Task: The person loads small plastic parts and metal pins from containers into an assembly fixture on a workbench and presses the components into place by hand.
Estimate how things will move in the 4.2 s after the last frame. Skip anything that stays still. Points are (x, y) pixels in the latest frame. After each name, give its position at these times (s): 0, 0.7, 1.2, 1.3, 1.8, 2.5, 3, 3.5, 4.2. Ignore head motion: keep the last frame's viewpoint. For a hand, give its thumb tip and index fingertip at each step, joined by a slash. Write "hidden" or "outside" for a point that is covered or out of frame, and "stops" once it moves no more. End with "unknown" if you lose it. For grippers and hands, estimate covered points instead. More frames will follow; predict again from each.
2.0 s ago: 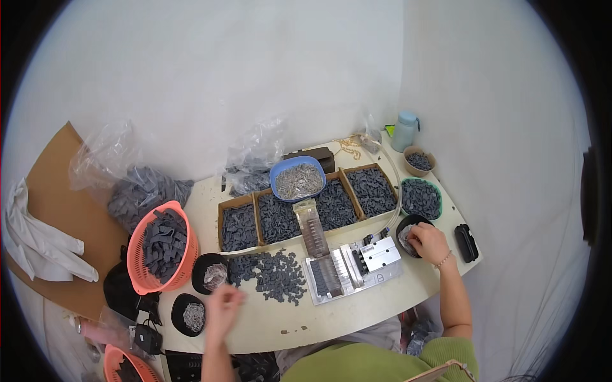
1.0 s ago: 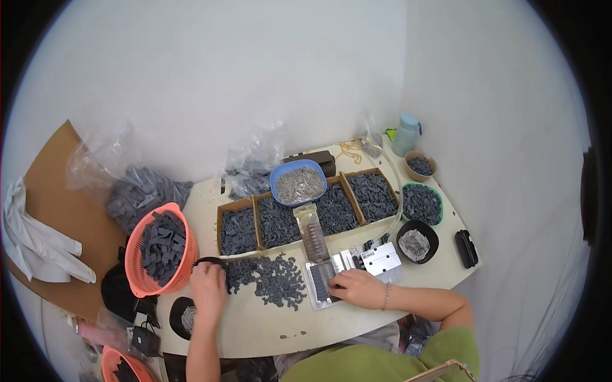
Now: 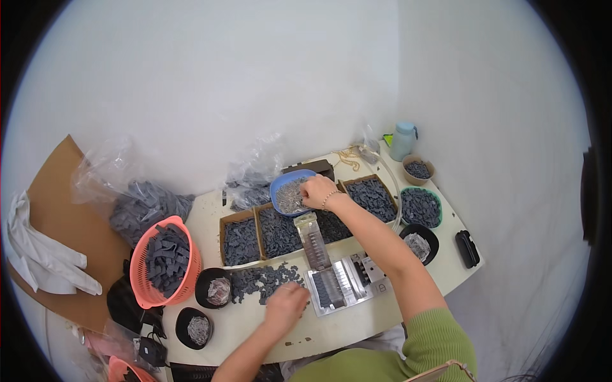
hinged metal fixture lid: (312, 242) (312, 242) (312, 242) (312, 242) (312, 242) (312, 242) (313, 243) (329, 287) (315, 242)
left hand: (306, 295)/(304, 294) (339, 311)/(331, 293) (336, 302)/(322, 276) (336, 301)/(321, 275) (342, 312)/(329, 285) (344, 319)/(331, 291) (332, 306)/(320, 282) (299, 291)/(293, 275) (328, 311)/(326, 300)
right hand: (309, 200)/(309, 198) (331, 279)/(331, 276) (341, 285)/(330, 274) (340, 285)/(330, 273) (337, 286)/(332, 273) (348, 289)/(334, 280) (313, 231)/(312, 205) (339, 332)/(327, 317) (319, 237)/(315, 211)

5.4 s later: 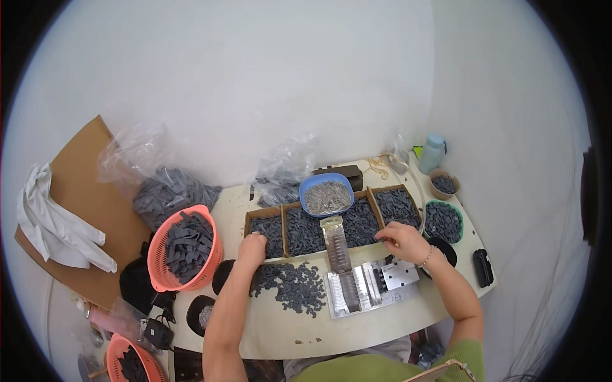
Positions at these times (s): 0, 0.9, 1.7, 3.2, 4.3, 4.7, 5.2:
left hand: (262, 247)/(263, 245) (327, 316)/(332, 311) (329, 272)/(331, 267) (332, 290)/(332, 286) (311, 291)/(312, 287) (329, 289)/(330, 285) (337, 312)/(341, 297)
right hand: (387, 243)/(380, 239) (351, 312)/(344, 305) (354, 227)/(350, 226) (355, 299)/(340, 296) (337, 283)/(337, 281) (344, 302)/(342, 290) (316, 288)/(313, 282)

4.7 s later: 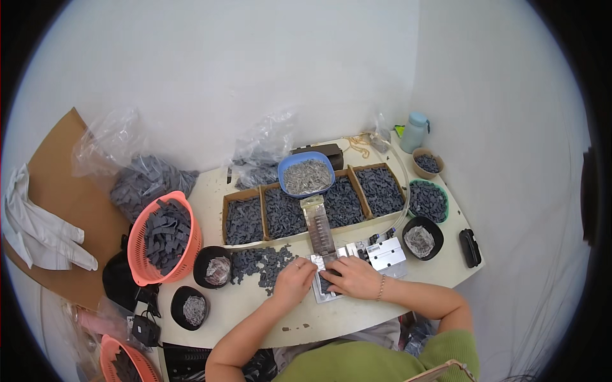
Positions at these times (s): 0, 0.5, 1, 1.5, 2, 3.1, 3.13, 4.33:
left hand: (313, 273)/(314, 269) (323, 297)/(326, 281) (280, 277)/(279, 274) (304, 275)/(301, 269) (319, 277)/(320, 265) (322, 277)/(319, 266) (323, 276)/(320, 266) (189, 300)/(188, 299)
right hand: (330, 286)/(326, 274) (300, 272)/(296, 267) (295, 268)/(295, 263) (321, 267)/(321, 263) (340, 268)/(330, 258) (420, 200)/(422, 195) (423, 199)/(424, 195) (397, 239)/(392, 231)

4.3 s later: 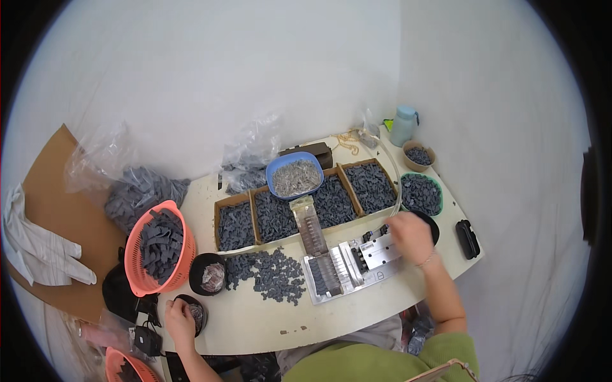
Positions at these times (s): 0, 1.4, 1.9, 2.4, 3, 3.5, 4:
left hand: (187, 308)/(186, 306) (290, 285)/(279, 259) (206, 274)/(204, 270) (74, 286)/(81, 220) (111, 195)/(127, 96) (65, 255)/(52, 159) (211, 279)/(208, 275)
right hand: (391, 235)/(386, 226) (345, 290)/(340, 282) (414, 188)/(383, 137) (532, 146)/(460, 41) (517, 125)/(435, 2) (302, 156)/(298, 150) (307, 186)/(309, 185)

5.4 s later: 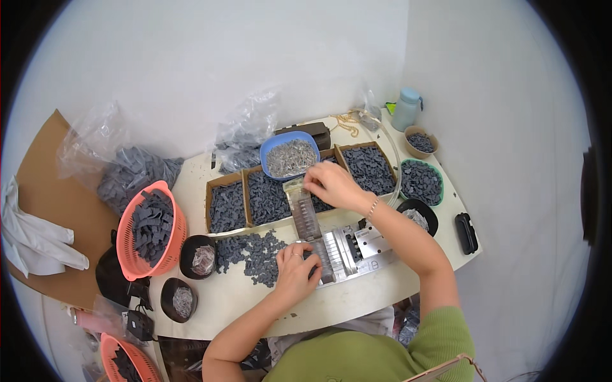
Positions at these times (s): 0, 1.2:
left hand: (318, 270)/(317, 267) (328, 292)/(325, 265)
right hand: (308, 187)/(312, 186) (330, 257)/(319, 246)

